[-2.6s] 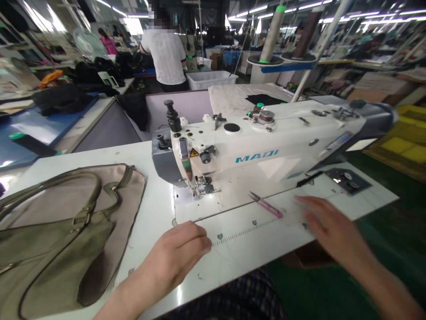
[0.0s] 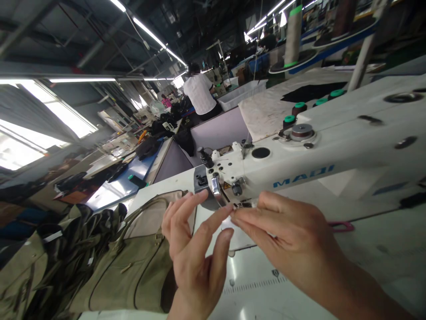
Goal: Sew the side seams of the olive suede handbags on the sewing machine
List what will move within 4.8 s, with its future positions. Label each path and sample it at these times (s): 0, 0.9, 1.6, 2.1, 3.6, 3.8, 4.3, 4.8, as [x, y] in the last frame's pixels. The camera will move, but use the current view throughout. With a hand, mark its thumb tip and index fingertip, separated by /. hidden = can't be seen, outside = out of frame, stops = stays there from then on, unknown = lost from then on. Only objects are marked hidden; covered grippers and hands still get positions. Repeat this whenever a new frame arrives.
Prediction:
thin sewing thread: [232, 212] [229, 218] [236, 193] [225, 191] [222, 193] [220, 194] [226, 223] [227, 215]
left hand: [221, 225]/[228, 209] [218, 222]/[223, 217] [209, 217]/[213, 215] [210, 212]/[210, 199] [214, 197]/[215, 195] [214, 197]/[217, 199] [187, 207]/[189, 212] [187, 218]/[186, 225]
right hand: [241, 214]/[236, 224] [240, 215]/[235, 227] [249, 195]/[243, 203] [239, 188]/[231, 197] [233, 189]/[229, 201] [230, 188]/[227, 200] [243, 230]/[237, 231] [242, 217]/[240, 221]

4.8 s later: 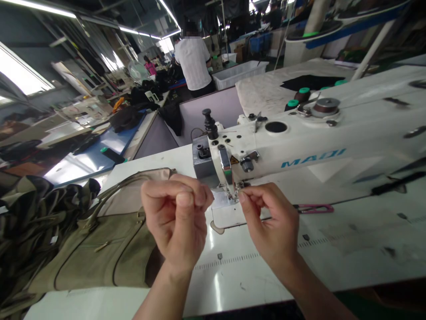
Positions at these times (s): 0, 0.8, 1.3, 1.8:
thin sewing thread: [234, 192] [231, 199] [231, 280] [248, 269]
left hand: [191, 192]/[191, 199] [255, 313]/outside [227, 304]/[237, 302] [242, 274]/[250, 279]
right hand: [245, 196]/[242, 200] [231, 197]/[222, 206] [241, 269]/[244, 300] unknown

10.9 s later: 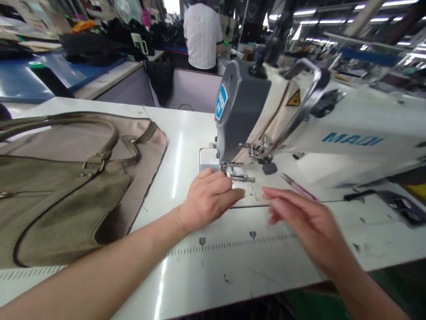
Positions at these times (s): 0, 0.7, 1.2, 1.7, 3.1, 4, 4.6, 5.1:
thin sewing thread: [244, 190] [238, 184] [228, 168] stops
left hand: [242, 193]/[241, 193] [234, 184]/[235, 187] [218, 169]/[220, 171] [218, 169]/[219, 172] [222, 167]/[222, 169] stops

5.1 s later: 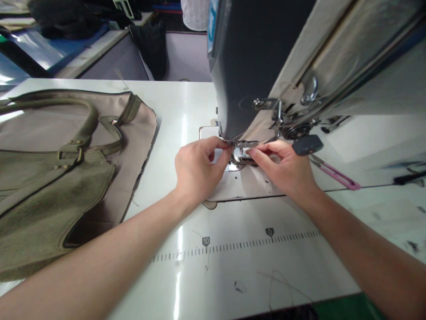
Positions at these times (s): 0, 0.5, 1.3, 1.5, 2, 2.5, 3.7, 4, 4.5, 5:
thin sewing thread: [236, 148] [235, 148] [238, 150] [239, 151] [257, 181] [239, 162] [230, 155] stops
left hand: [227, 149]/[225, 153] [229, 148]/[226, 153] [231, 148]/[227, 157] [233, 152]/[230, 158] [261, 193]/[267, 174] [231, 163]/[235, 168] [222, 156]/[224, 162] stops
right hand: [252, 151]/[252, 154] [251, 151]/[250, 153] [241, 150]/[239, 152] [242, 154]/[244, 158] [259, 182]/[262, 190] [254, 167]/[252, 170] [254, 155]/[255, 159] [254, 154]/[255, 159] [254, 154]/[253, 157] [251, 154]/[251, 157]

